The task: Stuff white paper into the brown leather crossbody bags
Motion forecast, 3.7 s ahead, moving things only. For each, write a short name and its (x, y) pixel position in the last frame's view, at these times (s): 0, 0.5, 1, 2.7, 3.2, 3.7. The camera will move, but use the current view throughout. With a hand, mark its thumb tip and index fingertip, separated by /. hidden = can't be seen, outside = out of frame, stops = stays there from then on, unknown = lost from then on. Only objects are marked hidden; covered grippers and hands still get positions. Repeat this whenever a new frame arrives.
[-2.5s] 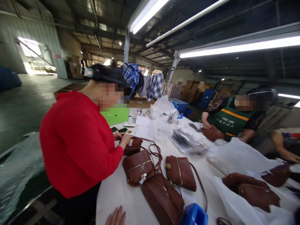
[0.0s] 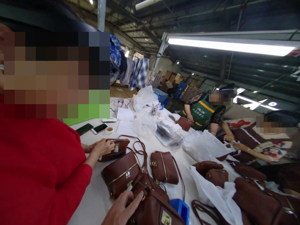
brown leather crossbody bag with gold clasp: (157, 211) (146, 212) outside hidden hidden (127, 213)
left hand: outside/(139, 195) (127, 218)/(127, 189) outside/(126, 205) unknown

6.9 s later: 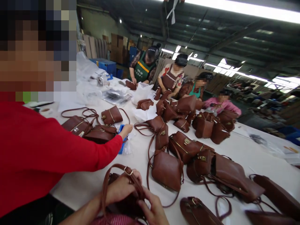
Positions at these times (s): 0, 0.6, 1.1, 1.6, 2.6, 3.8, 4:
brown leather crossbody bag with open top: (123, 200) (149, 189) (144, 185) (139, 174) (139, 190) (139, 189) (137, 187)
left hand: (140, 187)/(140, 186) (153, 210)/(157, 208) (151, 173)/(152, 175) (154, 149)/(155, 152) (122, 163)/(120, 167) (122, 166)/(121, 169) (127, 173)/(125, 174)
right hand: (139, 203)/(137, 185) (165, 170)/(162, 168) (175, 160)/(166, 159) (195, 155)/(187, 152) (160, 203)/(152, 193) (167, 188)/(167, 186) (159, 184)/(159, 167)

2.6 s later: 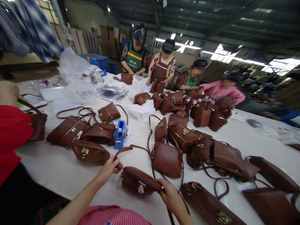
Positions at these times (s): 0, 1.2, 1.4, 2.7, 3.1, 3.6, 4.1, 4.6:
left hand: (121, 159)/(120, 163) (121, 161)/(120, 164) (126, 167)/(125, 169) (132, 180)/(132, 185) (138, 161)/(137, 169) (136, 156)/(140, 156) (139, 159)/(140, 166) (144, 162)/(145, 167)
right hand: (161, 191)/(153, 183) (167, 177)/(167, 174) (159, 174)/(158, 158) (197, 159)/(196, 168) (166, 161)/(165, 170) (137, 164)/(136, 171) (142, 159)/(142, 163) (137, 149)/(136, 152)

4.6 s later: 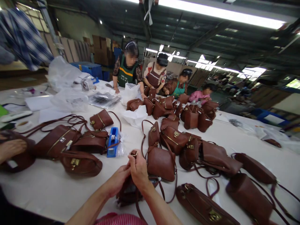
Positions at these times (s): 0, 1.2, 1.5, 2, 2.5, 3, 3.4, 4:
brown leather crossbody bag with open top: (134, 193) (131, 190) (133, 188) (134, 185) (131, 188) (130, 189) (135, 186) (131, 190)
left hand: (137, 167)/(139, 172) (135, 162)/(133, 171) (133, 168)/(129, 174) (136, 171)/(136, 164) (141, 165)/(139, 165) (140, 163)/(135, 169) (125, 155)/(123, 164) (144, 175)/(142, 181)
right hand: (130, 154)/(129, 157) (137, 167)/(137, 169) (151, 167)/(148, 168) (154, 153)/(151, 155) (137, 155)/(135, 155) (134, 153)/(131, 157) (139, 194)/(136, 178) (139, 182)/(138, 189)

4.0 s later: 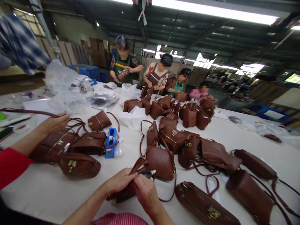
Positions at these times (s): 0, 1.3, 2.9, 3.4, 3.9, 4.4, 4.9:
brown leather crossbody bag with open top: (127, 191) (134, 180) (147, 184) (143, 188) (135, 195) (131, 191) (129, 192)
white paper strip: hidden hidden hidden hidden (151, 189) (140, 182) (130, 175)
right hand: (135, 182)/(134, 189) (135, 180)/(138, 180) unknown

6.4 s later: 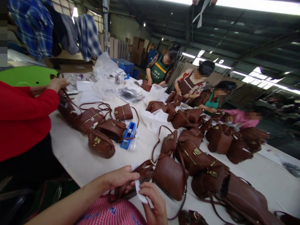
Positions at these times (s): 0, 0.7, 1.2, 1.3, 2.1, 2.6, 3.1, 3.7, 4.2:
brown leather crossbody bag with open top: (129, 187) (133, 185) (133, 184) (135, 183) (135, 181) (140, 180) (140, 180) (140, 180) (136, 181)
white paper strip: (139, 191) (140, 181) (141, 184) (141, 184) (154, 194) (168, 185) hidden hidden hidden
white paper strip: hidden hidden hidden hidden hidden hidden outside (179, 185) hidden
left hand: (142, 178)/(132, 184) (143, 186)/(148, 189) (145, 186)/(151, 184) (144, 186)/(152, 177) (139, 181)/(144, 161) (168, 197)/(168, 202) unknown
right hand: (141, 197)/(137, 197) (140, 180)/(137, 188) (141, 180)/(142, 192) (142, 179)/(144, 191) (178, 193)/(172, 193) (172, 184)/(173, 193) (242, 222)/(243, 223) (177, 191)/(175, 188) (154, 168)/(147, 165)

